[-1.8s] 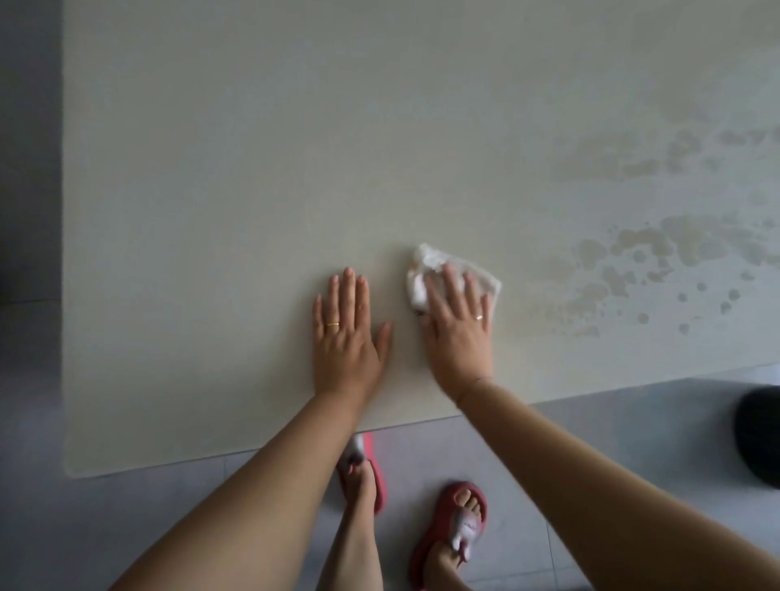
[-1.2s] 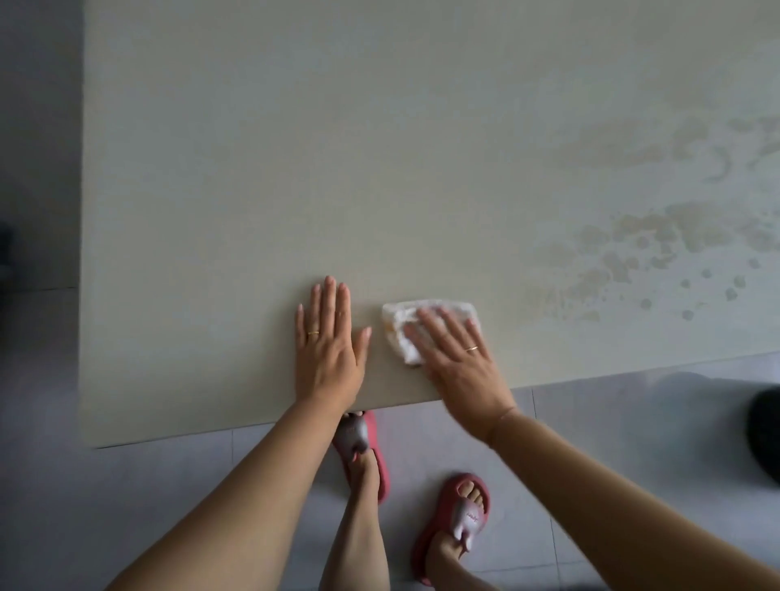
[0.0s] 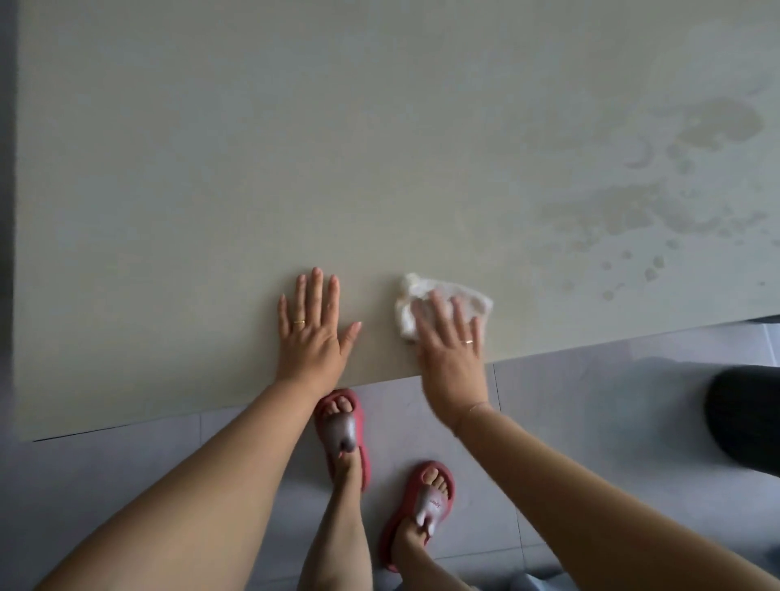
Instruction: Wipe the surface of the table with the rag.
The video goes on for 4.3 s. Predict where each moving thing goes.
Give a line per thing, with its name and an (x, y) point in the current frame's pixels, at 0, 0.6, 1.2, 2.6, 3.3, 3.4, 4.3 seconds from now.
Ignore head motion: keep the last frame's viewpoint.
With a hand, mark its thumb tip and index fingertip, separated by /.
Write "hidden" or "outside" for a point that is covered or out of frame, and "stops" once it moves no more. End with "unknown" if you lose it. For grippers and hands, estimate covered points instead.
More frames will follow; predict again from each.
white patterned rag: (442, 310) (452, 296) (523, 238) (461, 188) (496, 117) (462, 129) (437, 100)
left hand: (355, 324)/(329, 281) (398, 284)/(381, 241) (403, 268)/(384, 218) (413, 205)/(394, 165) (420, 198)/(392, 168) (421, 195)/(392, 171) (404, 120)/(379, 104)
right hand: (430, 343)/(420, 297) (446, 318)/(437, 281) (498, 261)/(510, 226) (446, 216)/(438, 177) (480, 145)/(483, 106) (441, 162)/(439, 121) (423, 128)/(410, 97)

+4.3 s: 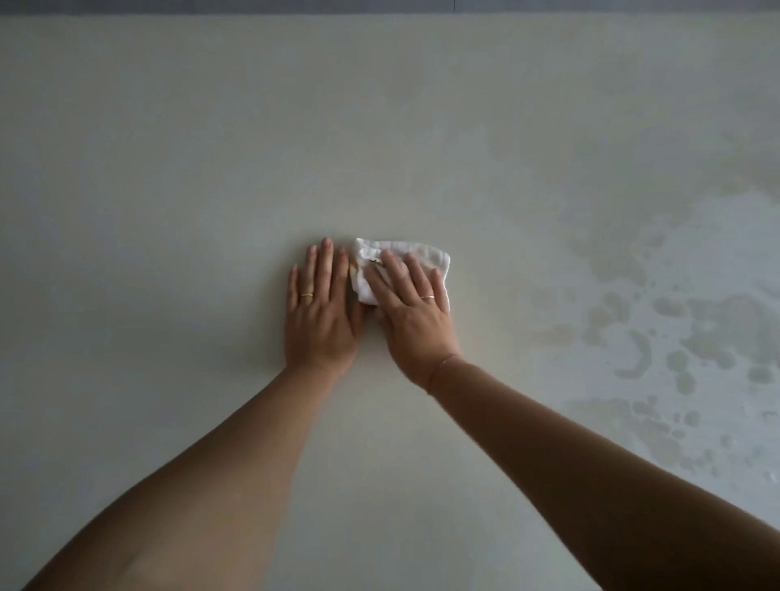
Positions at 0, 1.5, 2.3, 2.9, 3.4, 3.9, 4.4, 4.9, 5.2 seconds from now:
white patterned rag: (401, 272) (458, 153) (407, 110) (420, 73) (437, 37) (400, 28) (415, 49) (444, 37) (455, 91)
left hand: (359, 289)/(337, 256) (360, 192)/(343, 157) (360, 195)/(344, 159) stops
right hand: (380, 303)/(369, 264) (426, 169)/(437, 131) (376, 123)/(381, 89) (401, 91)/(401, 53) (411, 49)/(420, 16) (370, 45)/(374, 9) (396, 76)/(394, 38) (430, 61)/(427, 24) (433, 114)/(438, 77)

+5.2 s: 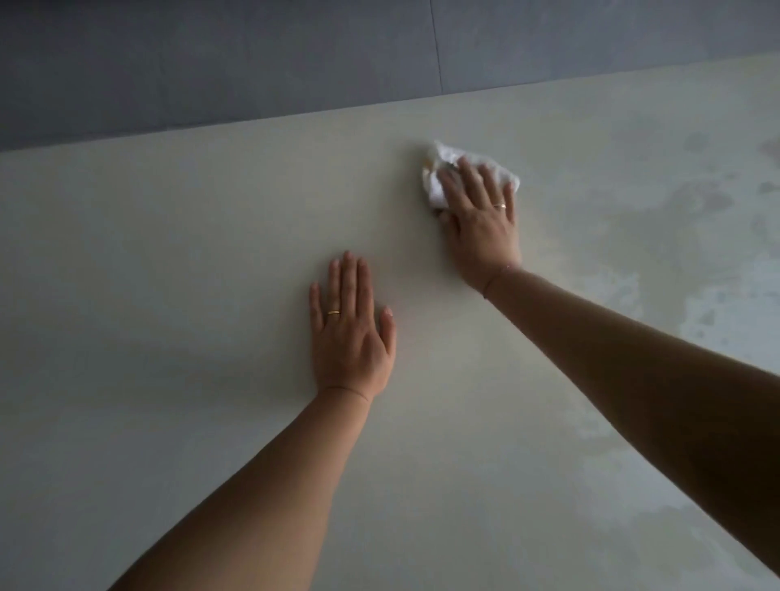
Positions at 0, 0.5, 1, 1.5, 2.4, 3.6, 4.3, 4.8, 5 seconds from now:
white patterned rag: (469, 180) (475, 240) (570, 264) (594, 312) (608, 396) (647, 515) outside outside outside
left hand: (381, 309)/(356, 265) (381, 308)/(356, 264) (382, 309)/(357, 263) (375, 305)/(352, 261) (502, 467)/(460, 420) outside/(489, 545) outside/(490, 545) outside/(481, 579) outside/(477, 575)
right hand: (447, 206)/(448, 165) (462, 268)/(458, 228) (543, 290)/(550, 251) (561, 337)/(574, 294) (574, 431)/(579, 385) (611, 547)/(624, 501) outside outside outside

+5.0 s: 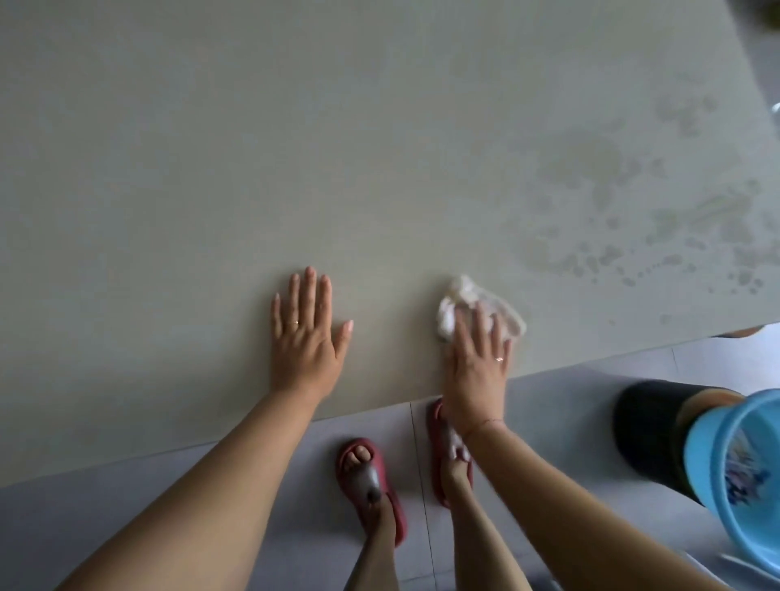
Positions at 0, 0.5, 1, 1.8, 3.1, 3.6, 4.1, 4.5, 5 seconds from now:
white patterned rag: (479, 314) (504, 307) (489, 273) (511, 238) (576, 309) (576, 302) (524, 275) (514, 253) (492, 221)
left hand: (346, 324)/(322, 286) (349, 320)/(319, 280) (467, 229)/(465, 246) (493, 208)/(480, 219) (451, 297)/(428, 254) (453, 296)/(428, 257) (450, 295)/(427, 258) (442, 260)/(419, 225) (432, 213)/(409, 177)
right hand: (455, 348)/(456, 304) (486, 321)/(481, 293) (512, 239)/(459, 249) (555, 199)/(548, 222) (525, 314)/(539, 274) (531, 294)/(552, 258) (478, 275)/(489, 238) (472, 258)/(476, 221) (453, 240)/(448, 202)

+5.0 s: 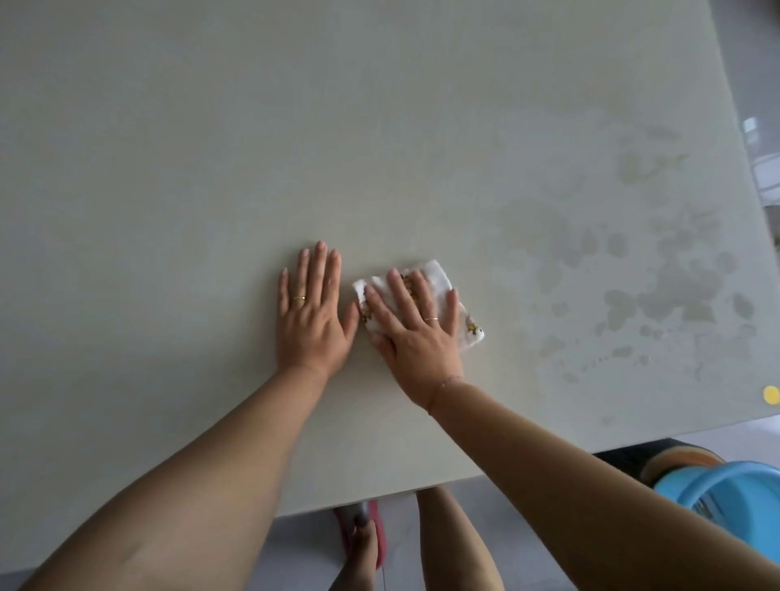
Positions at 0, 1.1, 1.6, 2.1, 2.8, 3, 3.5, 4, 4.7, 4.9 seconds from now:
white patterned rag: (417, 310) (447, 207) (397, 187) (403, 123) (366, 94) (409, 69) (341, 59) (348, 25) outside outside
left hand: (352, 298)/(329, 255) (351, 295)/(330, 254) (339, 187)/(318, 150) (342, 191)/(315, 155) (311, 109)/(286, 77) (312, 100)/(281, 67) (307, 95)/(281, 73) (308, 87)/(281, 68) (319, 76)/(290, 45) (320, 79)/(289, 43)
right hand: (373, 329)/(369, 287) (404, 209)/(413, 168) (356, 205)/(352, 166) (369, 139)/(360, 105) (328, 119)/(314, 87) (371, 63)/(376, 28) (306, 75)/(295, 38) (319, 50)/(303, 13) outside outside

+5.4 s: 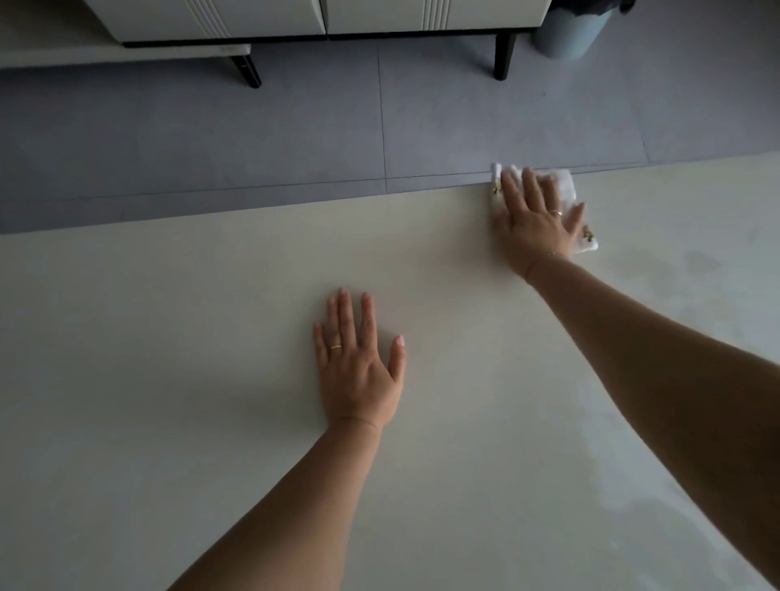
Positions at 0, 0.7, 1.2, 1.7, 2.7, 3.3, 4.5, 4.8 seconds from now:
white patterned rag: (541, 211) (527, 298) (629, 339) (630, 413) (659, 551) outside outside outside
left hand: (393, 337)/(362, 296) (476, 400)/(432, 358) (476, 399)/(435, 356) (493, 426)/(450, 376) (532, 547)/(497, 481) (538, 549)/(505, 495) outside outside
right hand: (497, 202)/(507, 170) (488, 314)/(481, 274) (583, 338)/(591, 297) (578, 402)/(596, 360) (609, 554)/(607, 500) outside/(615, 589) outside outside

